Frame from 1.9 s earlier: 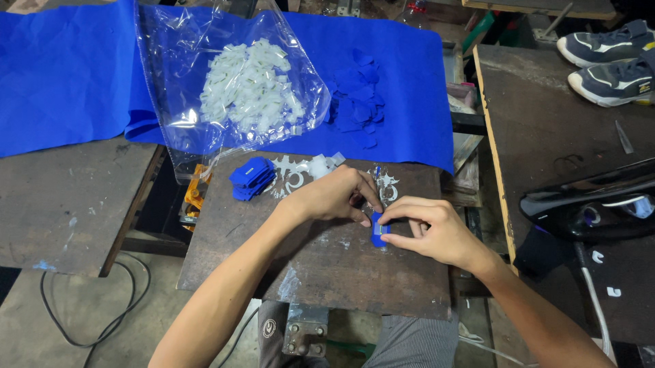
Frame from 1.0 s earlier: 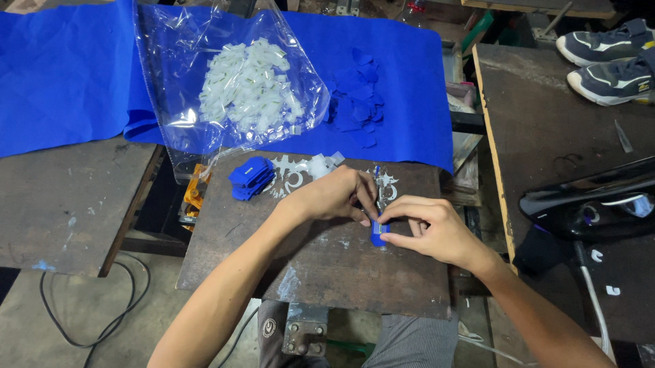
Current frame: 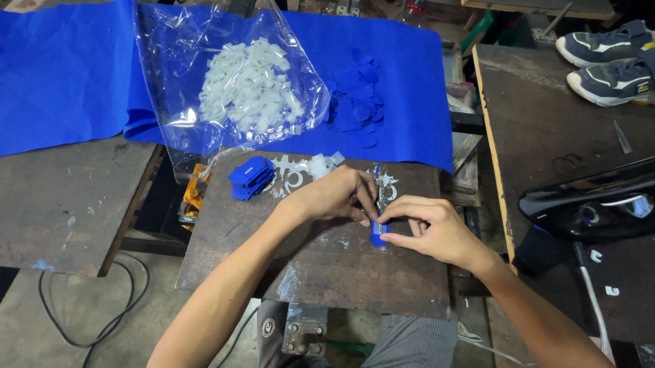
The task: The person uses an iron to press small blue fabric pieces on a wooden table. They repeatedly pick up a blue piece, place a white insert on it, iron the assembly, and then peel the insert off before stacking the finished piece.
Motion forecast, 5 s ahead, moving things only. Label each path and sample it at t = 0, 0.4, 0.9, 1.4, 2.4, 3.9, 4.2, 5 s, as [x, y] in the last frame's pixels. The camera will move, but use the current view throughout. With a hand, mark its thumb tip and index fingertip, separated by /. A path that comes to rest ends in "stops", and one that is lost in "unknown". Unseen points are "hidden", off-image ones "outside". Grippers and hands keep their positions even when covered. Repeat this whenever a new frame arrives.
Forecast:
black electric iron: [597, 204] [597, 204] [597, 204] [597, 204] [568, 216] [462, 238] stops
right hand: [385, 233]/[380, 220] [385, 233]/[380, 220] [397, 224]/[393, 207] outside [581, 191]/[597, 168] [452, 234]/[446, 209] stops

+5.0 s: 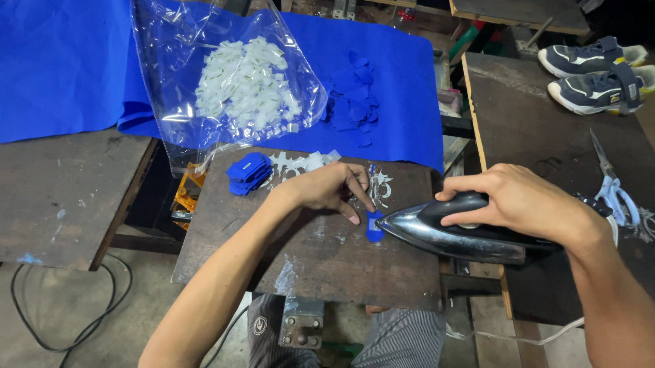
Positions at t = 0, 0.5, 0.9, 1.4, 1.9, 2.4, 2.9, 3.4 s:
black electric iron: [456, 229] [457, 231] [457, 230] [458, 234] [457, 232] [456, 229] [456, 232] [559, 194]
right hand: [448, 224]/[445, 204] [445, 225]/[442, 203] [445, 223]/[442, 202] [444, 228]/[443, 209] [443, 227]/[443, 209] [444, 224]/[443, 204] [443, 225]/[444, 209] [581, 168]/[606, 150]

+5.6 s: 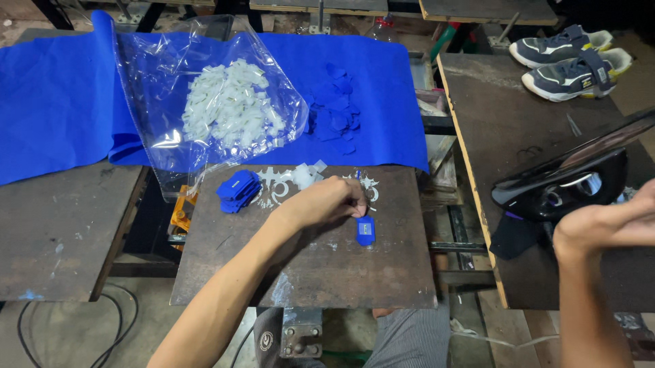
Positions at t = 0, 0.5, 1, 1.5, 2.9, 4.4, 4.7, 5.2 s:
small blue fabric piece: [365, 231] [369, 227] [367, 211] [372, 190] stops
small translucent white insert: [365, 229] [369, 226] [368, 211] [372, 190] stops
left hand: [354, 213]/[356, 216] [367, 213]/[365, 212] [367, 198]/[369, 181] [366, 190]/[369, 159] [372, 194]/[379, 166] [374, 197]/[388, 181] [375, 199]/[387, 186] [373, 200]/[381, 191]

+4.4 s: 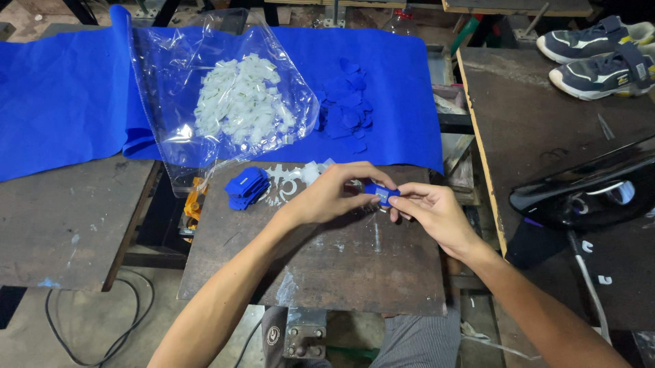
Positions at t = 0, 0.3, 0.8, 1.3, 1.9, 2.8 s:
small translucent white insert: [382, 194] [381, 196] [382, 196] [359, 179] [317, 183] hidden
left hand: [381, 201]/[397, 185] [382, 203]/[395, 190] [380, 204]/[389, 195] [363, 177]/[365, 169] [316, 174]/[321, 176] [301, 173]/[299, 171]

